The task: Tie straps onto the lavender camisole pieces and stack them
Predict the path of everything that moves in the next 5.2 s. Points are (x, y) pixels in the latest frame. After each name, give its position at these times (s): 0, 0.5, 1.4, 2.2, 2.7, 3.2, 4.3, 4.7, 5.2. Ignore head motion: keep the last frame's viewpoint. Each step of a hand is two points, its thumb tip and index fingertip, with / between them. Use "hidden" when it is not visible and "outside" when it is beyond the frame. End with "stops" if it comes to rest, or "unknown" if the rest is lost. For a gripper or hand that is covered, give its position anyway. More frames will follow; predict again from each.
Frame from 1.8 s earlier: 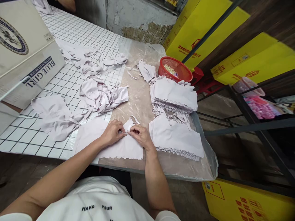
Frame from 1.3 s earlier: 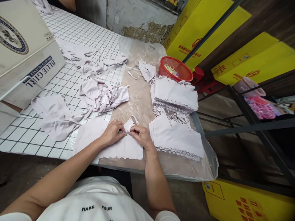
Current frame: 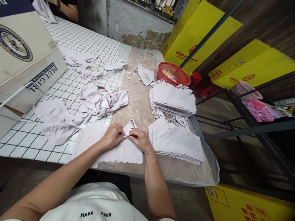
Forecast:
left hand: (125, 137)/(123, 137) (125, 136)/(122, 137) (125, 135)/(122, 137) (127, 135)/(123, 138) (108, 142)/(112, 131) (107, 133)/(111, 124) (103, 129)/(110, 119) (101, 128)/(108, 117) (102, 133)/(103, 129)
right hand: (128, 136)/(127, 138) (125, 134)/(124, 136) (124, 134)/(125, 135) (133, 110)/(136, 107) (125, 141)/(127, 129) (104, 115)/(107, 118) (100, 137)/(107, 138) (110, 152)/(108, 153) (103, 127)/(104, 126)

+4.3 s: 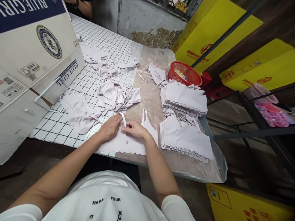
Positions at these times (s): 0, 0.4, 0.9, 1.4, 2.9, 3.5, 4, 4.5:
lavender camisole: (125, 139) (129, 139) (124, 139) (126, 139) (128, 138) (129, 138) (130, 138) (156, 148)
left hand: (119, 123)/(125, 115) (118, 123)/(125, 113) (119, 127)/(120, 124) (121, 129)/(119, 128) (121, 128)/(120, 130) (121, 126)/(119, 127) (106, 138)/(99, 139) (126, 124)/(116, 117)
right hand: (119, 130)/(124, 132) (131, 143)/(128, 144) (122, 122)/(121, 120) (122, 124)/(122, 124) (123, 126)/(125, 128) (124, 122)/(125, 122) (155, 148)/(158, 152) (189, 134)/(188, 138)

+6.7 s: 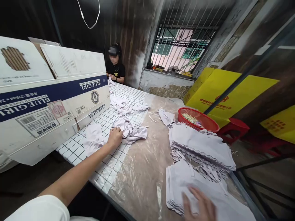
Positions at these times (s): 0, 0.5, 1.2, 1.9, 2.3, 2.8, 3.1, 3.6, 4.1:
lavender camisole: (121, 127) (122, 165) (123, 161) (120, 169) (120, 166) (119, 174) (119, 181) (122, 171) (130, 170)
left hand: (122, 136)/(125, 135) (122, 181)/(122, 178) (118, 149)/(114, 152) (111, 187)/(109, 189) (113, 181)/(115, 179) (112, 155)/(113, 161) (104, 184)/(110, 189) (122, 155)/(122, 156) (126, 147)/(125, 144)
right hand: (174, 189)/(176, 183) (130, 171)/(132, 167) (135, 176)/(134, 178) (120, 193)/(128, 179) (128, 179)/(125, 182) (127, 173)/(130, 171) (141, 166)/(139, 168) (140, 154)/(138, 154) (137, 160)/(137, 168)

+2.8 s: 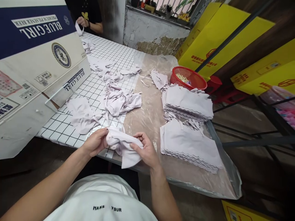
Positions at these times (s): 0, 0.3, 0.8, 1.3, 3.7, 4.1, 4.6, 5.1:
lavender camisole: (123, 145) (125, 151) (127, 143) (134, 140) (145, 136) (147, 140) (153, 141) (139, 133)
left hand: (111, 130)/(113, 135) (112, 161)/(118, 160) (124, 129)/(123, 129) (125, 119)/(122, 116) (90, 106)/(86, 102) (119, 147)/(123, 135) (123, 145)/(122, 134) (110, 96)/(106, 99)
right hand: (131, 143)/(133, 139) (143, 133)/(141, 135) (143, 123)/(139, 123) (141, 131)/(141, 136) (169, 130)/(170, 130) (166, 130)/(168, 130) (177, 132)/(177, 130) (176, 146)/(177, 144)

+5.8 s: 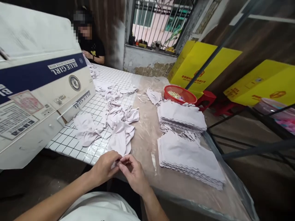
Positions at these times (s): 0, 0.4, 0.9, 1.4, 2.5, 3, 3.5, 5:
lavender camisole: (121, 140) (96, 160) (128, 103) (112, 131) (117, 157) (109, 154) (114, 165) (117, 145)
left hand: (120, 164)/(121, 163) (91, 139)/(92, 145) (101, 88)/(99, 92) (90, 140)/(92, 142) (94, 150)/(89, 153) (90, 147)/(85, 145) (94, 152)/(91, 148) (116, 148)/(115, 146)
right hand: (122, 162)/(122, 161) (116, 165)/(117, 162) (159, 119)/(156, 118) (139, 138)/(136, 134) (141, 166)/(144, 170) (138, 161)/(141, 167) (147, 166)/(150, 175) (122, 145)/(122, 142)

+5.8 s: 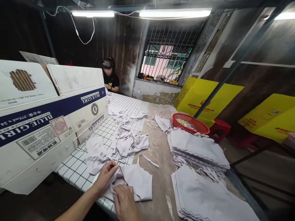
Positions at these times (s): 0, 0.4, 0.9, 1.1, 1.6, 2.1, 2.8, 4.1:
lavender camisole: (129, 181) (128, 182) (127, 183) (127, 184) (124, 184) (125, 180) (122, 183) (127, 185)
left hand: (119, 165)/(116, 169) (118, 164)/(116, 168) (119, 166)/(117, 170) (120, 167)/(118, 171) (119, 166)/(116, 169) (116, 165)/(114, 167) (117, 165)/(114, 167) (124, 177)/(124, 180)
right hand: (117, 196)/(112, 194) (126, 219)/(120, 217) outside/(111, 220) (107, 215)/(108, 207) outside (103, 193)/(106, 195) (138, 188)/(136, 189) (169, 202)/(169, 210)

